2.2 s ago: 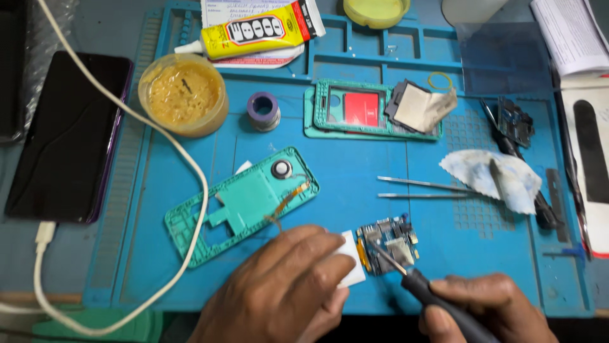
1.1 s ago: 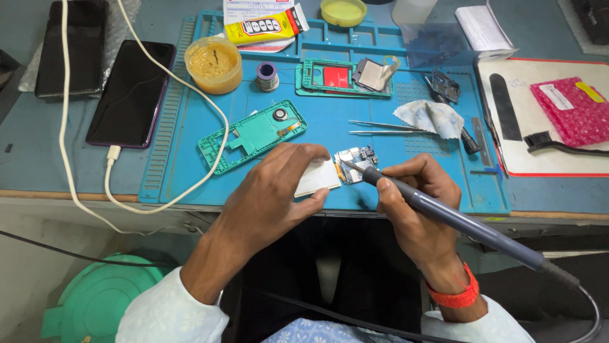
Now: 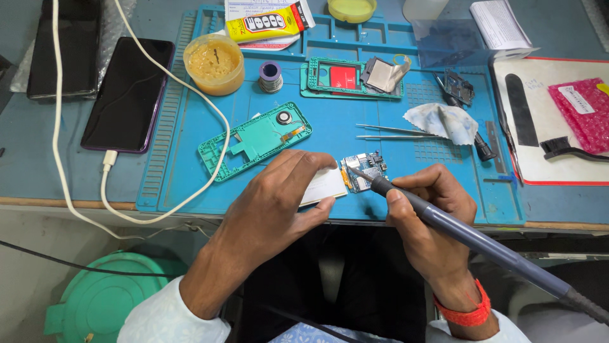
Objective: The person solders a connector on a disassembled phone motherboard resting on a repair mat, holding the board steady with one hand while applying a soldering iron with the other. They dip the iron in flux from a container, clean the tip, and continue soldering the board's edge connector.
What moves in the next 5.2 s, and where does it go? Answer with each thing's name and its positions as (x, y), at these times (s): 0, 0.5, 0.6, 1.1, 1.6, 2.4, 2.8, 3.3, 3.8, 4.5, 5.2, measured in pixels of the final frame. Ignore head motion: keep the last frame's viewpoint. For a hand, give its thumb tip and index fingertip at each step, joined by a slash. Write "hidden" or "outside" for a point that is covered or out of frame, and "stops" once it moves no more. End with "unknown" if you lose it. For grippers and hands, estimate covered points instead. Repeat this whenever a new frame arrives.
grey soldering iron: (470, 236) (472, 232) (473, 232) (473, 231) (477, 219) (479, 212) (480, 209) (479, 205) (482, 205) (487, 204) (472, 197)
phone motherboard with white display panel: (350, 177) (353, 174) (353, 174) (353, 170) (357, 162) (362, 150) (365, 147) (367, 145) (369, 144) (371, 141) (365, 135)
right hand: (391, 192)/(398, 189) (395, 188)/(401, 186) (395, 188)/(402, 185) (396, 186)/(403, 183) (402, 177)/(409, 174) (404, 171)/(410, 168) (405, 169)/(413, 166) (407, 167)/(414, 163) stops

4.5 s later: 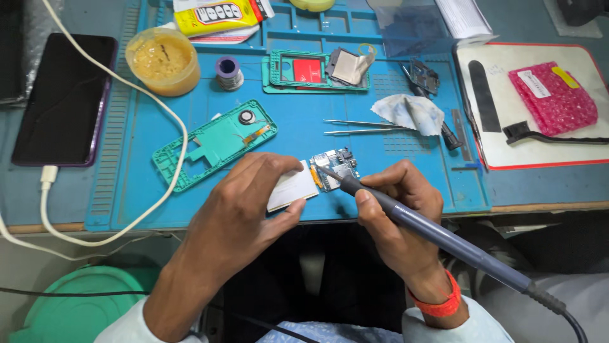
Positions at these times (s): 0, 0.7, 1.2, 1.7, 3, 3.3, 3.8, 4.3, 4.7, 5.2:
grey soldering iron: (442, 237) (428, 227) (414, 226) (406, 228) stops
phone motherboard with white display panel: (319, 175) (312, 170) (309, 168) (303, 172) stops
left hand: (302, 204)/(295, 169) (299, 199)/(291, 161) (294, 200)/(285, 162) (290, 203)/(281, 164) (287, 205)/(278, 169) (287, 206)/(278, 168) unknown
right hand: (361, 191)/(369, 188) (362, 190)/(368, 187) (358, 193)/(366, 188) (353, 198)/(362, 192) (349, 198)/(356, 194) (347, 199)/(355, 195) (347, 199)/(355, 193) (353, 200)/(362, 196) stops

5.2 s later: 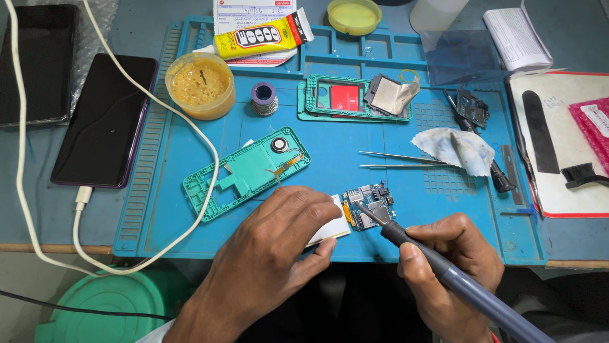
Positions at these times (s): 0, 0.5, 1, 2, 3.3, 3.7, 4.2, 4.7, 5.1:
grey soldering iron: (462, 284) (461, 284) (461, 282) (472, 272) (476, 263) (476, 263) (477, 263) (482, 262) (483, 261)
phone motherboard with white display panel: (352, 212) (351, 211) (351, 211) (365, 203) (378, 198) stops
left hand: (332, 246)/(332, 214) (330, 250)/(337, 225) (329, 247)/(333, 225) (344, 249)/(363, 215) (352, 228)/(362, 202) (352, 227)/(360, 205) (351, 227)/(360, 205) (353, 236)/(365, 205) unknown
right hand: (406, 244)/(416, 240) (407, 242)/(418, 238) (407, 243)/(418, 237) (426, 234)/(434, 230) (420, 229)/(429, 225) (422, 229)/(431, 226) (422, 230)/(431, 227) (432, 226)/(442, 224) (433, 226)/(443, 222)

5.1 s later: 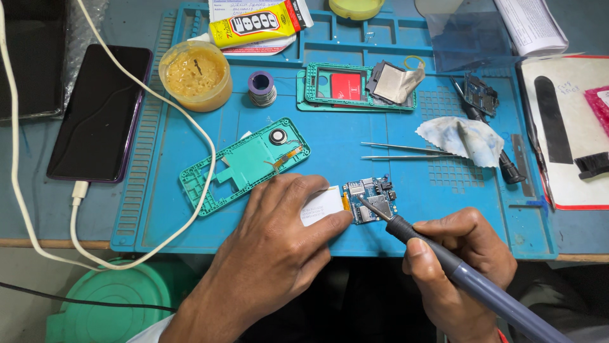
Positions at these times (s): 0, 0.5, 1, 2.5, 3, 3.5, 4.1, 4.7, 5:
grey soldering iron: (466, 278) (469, 276) (466, 264) (436, 261) (438, 265) (481, 276) (475, 267) stops
right hand: (414, 238)/(425, 233) (417, 236)/(429, 232) (439, 241)/(445, 212) (391, 226)/(403, 219) (393, 230)/(405, 220) (463, 261)/(456, 211) (419, 231)/(424, 226) (413, 233)/(416, 228) (414, 232)/(419, 227)

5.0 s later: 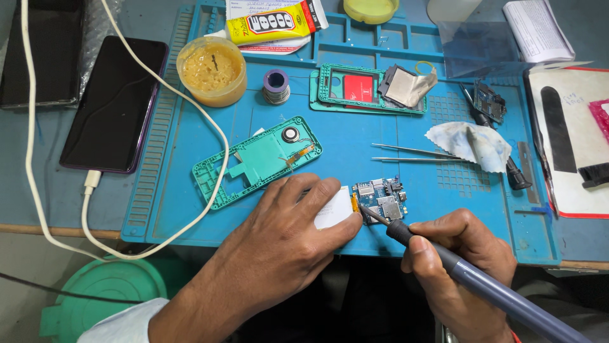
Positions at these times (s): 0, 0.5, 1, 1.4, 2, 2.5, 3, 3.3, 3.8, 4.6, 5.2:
grey soldering iron: (473, 277) (471, 278) (471, 279) (472, 281) (470, 284) (469, 284) (465, 283) (465, 283) (476, 293) (492, 305) (492, 303)
phone motherboard with white display panel: (359, 204) (356, 204) (356, 205) (355, 205) (354, 206) (352, 207) (351, 208) (351, 208) (349, 212) stops
left hand: (335, 247)/(356, 220) (333, 249)/(354, 222) (332, 249)/(354, 222) (332, 249)/(353, 222) (329, 249)/(350, 222) (329, 252)/(350, 223) (326, 254)/(350, 225) (326, 254)/(350, 225) (326, 256)/(347, 226) stops
right hand: (416, 239)/(420, 234) (412, 239)/(416, 233) (411, 239)/(414, 234) (413, 241)/(418, 237) (412, 244)/(417, 240) (412, 244)/(417, 239) (405, 243)/(410, 235) (405, 243)/(409, 234) (405, 245)/(410, 237) (409, 251)/(412, 246) (410, 254)/(414, 248)

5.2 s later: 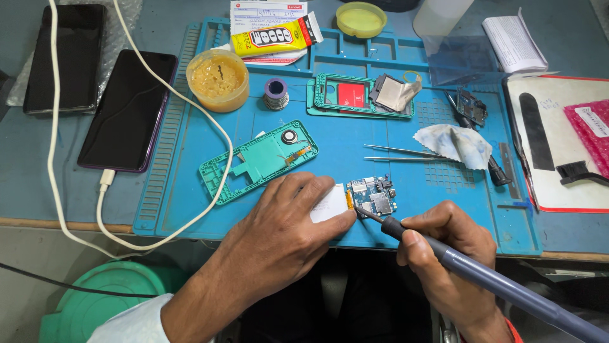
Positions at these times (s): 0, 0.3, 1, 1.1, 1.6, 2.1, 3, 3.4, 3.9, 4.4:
left hand: (334, 239)/(351, 212) (335, 237)/(353, 212) (333, 238)/(353, 211) (334, 238)/(353, 212) (327, 240)/(350, 207) (328, 240)/(350, 208) (326, 239)/(344, 208) (325, 236)/(339, 211) stops

